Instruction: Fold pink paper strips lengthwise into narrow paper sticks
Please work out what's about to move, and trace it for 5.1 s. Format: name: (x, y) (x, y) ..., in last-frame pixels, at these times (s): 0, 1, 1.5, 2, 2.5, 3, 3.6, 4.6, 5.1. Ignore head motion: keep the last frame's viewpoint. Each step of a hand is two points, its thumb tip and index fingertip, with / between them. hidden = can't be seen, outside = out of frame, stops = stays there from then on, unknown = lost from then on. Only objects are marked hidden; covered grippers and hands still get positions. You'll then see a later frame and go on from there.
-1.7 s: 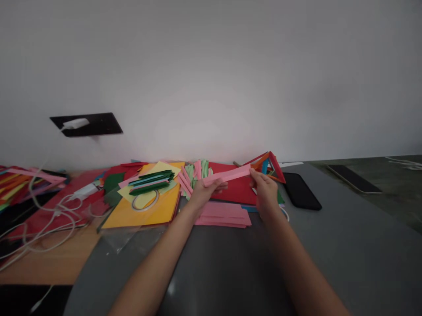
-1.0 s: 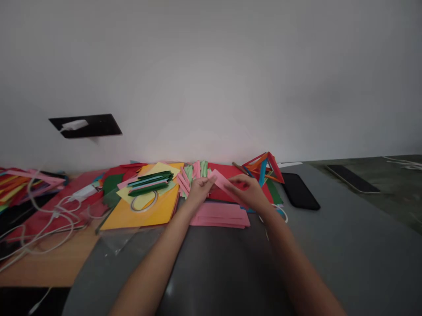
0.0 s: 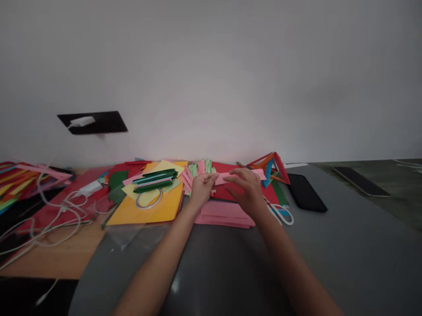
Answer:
left hand: (219, 175)/(221, 179) (223, 176)/(225, 178) (226, 178)/(230, 181) (229, 182)/(232, 180) (227, 180)/(230, 178) (222, 177)/(221, 177) (219, 174)/(219, 174) stops
right hand: (228, 185)/(227, 178) (226, 183)/(227, 184) (229, 182)/(231, 183) (229, 181)/(233, 184) (232, 184)/(234, 184) (232, 185)/(234, 186) (230, 179)/(228, 184) (238, 177)/(239, 176) (242, 175)/(242, 180)

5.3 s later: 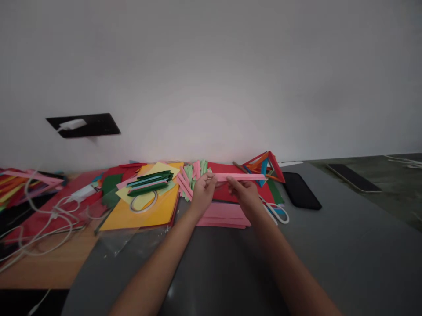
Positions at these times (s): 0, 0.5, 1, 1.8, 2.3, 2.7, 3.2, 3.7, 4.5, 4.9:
pink paper strip: (237, 177) (237, 177) (237, 177) (234, 176) (234, 177) (231, 178) (231, 177) (231, 178) (233, 181) (234, 185)
left hand: (218, 177)/(219, 178) (223, 182)/(221, 181) (223, 181)/(222, 179) (220, 180)/(222, 177) (226, 183)/(223, 176) (223, 181)/(222, 180) (224, 182)/(221, 181) (225, 183)/(222, 182) (227, 187)/(227, 189) (227, 188)/(227, 190)
right hand: (230, 178)/(230, 183) (230, 178)/(230, 182) (229, 178)/(229, 180) (239, 174)/(239, 180) (230, 179)/(229, 184) (233, 177)/(231, 184) (231, 178)/(230, 184) (234, 177)/(233, 183) (242, 178)/(244, 172) (246, 182)/(249, 186)

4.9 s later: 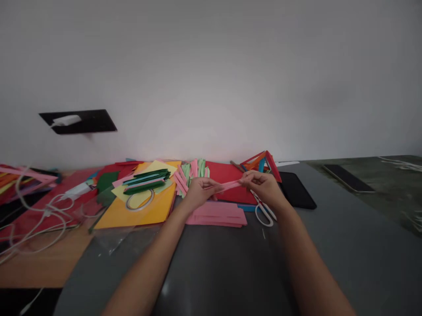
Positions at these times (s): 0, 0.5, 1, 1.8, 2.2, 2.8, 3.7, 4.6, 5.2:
pink paper strip: (230, 184) (229, 178) (222, 184) (221, 186) (219, 187) (224, 193) (226, 195) (227, 184) (238, 173)
left hand: (223, 186)/(223, 189) (222, 183)/(223, 183) (226, 185)/(231, 187) (225, 187)/(228, 191) (224, 184)/(230, 187) (227, 187)/(230, 196) (230, 189)/(235, 197) (228, 190)/(229, 193) (227, 189)/(229, 194)
right hand: (242, 182)/(245, 185) (239, 174)/(240, 169) (227, 178)/(226, 183) (228, 177)/(226, 182) (227, 177)/(224, 184) (230, 174)/(225, 176) (228, 176)/(222, 178) (233, 173)/(227, 175) (239, 171)/(232, 174)

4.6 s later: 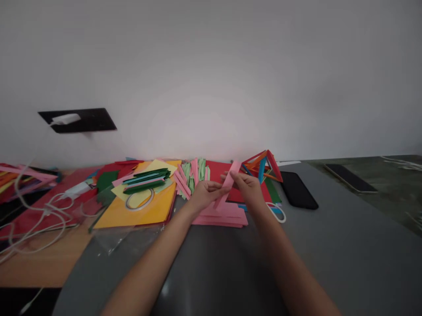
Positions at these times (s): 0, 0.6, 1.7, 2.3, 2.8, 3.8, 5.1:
pink paper strip: (228, 183) (239, 173) (233, 170) (231, 165) (233, 162) (229, 174) (231, 175)
left hand: (228, 190)/(229, 193) (227, 189)/(230, 194) (225, 184)/(229, 186) (225, 184)/(231, 186) (221, 180)/(229, 185) (218, 180)/(224, 182) (222, 183)/(226, 179)
right hand: (234, 173)/(227, 175) (239, 171)/(232, 173) (226, 178)/(223, 183) (227, 178)/(225, 175) (226, 179)/(223, 179) (221, 185)/(220, 180) (224, 181)/(226, 182)

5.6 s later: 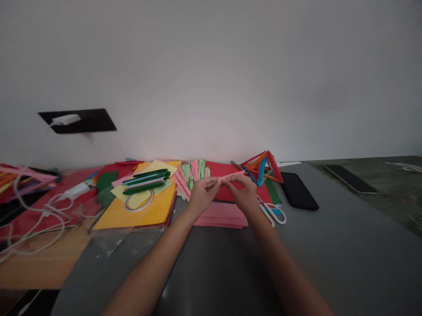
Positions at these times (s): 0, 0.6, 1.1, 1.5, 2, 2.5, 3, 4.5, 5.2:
left hand: (223, 184)/(227, 182) (223, 183)/(226, 180) (218, 179)/(220, 176) (218, 179)/(220, 174) (216, 178)/(217, 173) (218, 180)/(218, 174) (220, 183)/(221, 179) (217, 179)/(220, 180) (221, 186)/(226, 183)

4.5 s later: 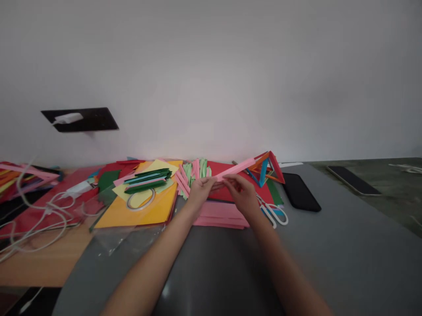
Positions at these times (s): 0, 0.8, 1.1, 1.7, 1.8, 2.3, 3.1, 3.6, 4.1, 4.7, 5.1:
pink paper strip: (234, 169) (233, 176) (234, 176) (235, 177) (234, 178) (236, 177) (238, 179) (236, 181) (238, 179) (237, 179) (235, 174)
left hand: (219, 179)/(222, 180) (223, 186)/(228, 183) (224, 185)/(228, 182) (225, 185)/(228, 182) (225, 185)/(228, 182) (224, 185)/(225, 182) (221, 182)/(225, 184) (224, 183)/(229, 184) (221, 180)/(227, 183) stops
right hand: (226, 183)/(223, 178) (224, 188)/(223, 187) (224, 187)/(225, 187) (225, 189)/(225, 188) (225, 188)/(225, 187) (225, 187)/(222, 186) (222, 189)/(221, 187) (225, 185)/(225, 187) (222, 186)/(223, 187) (224, 184)/(223, 186) (229, 179)/(235, 179)

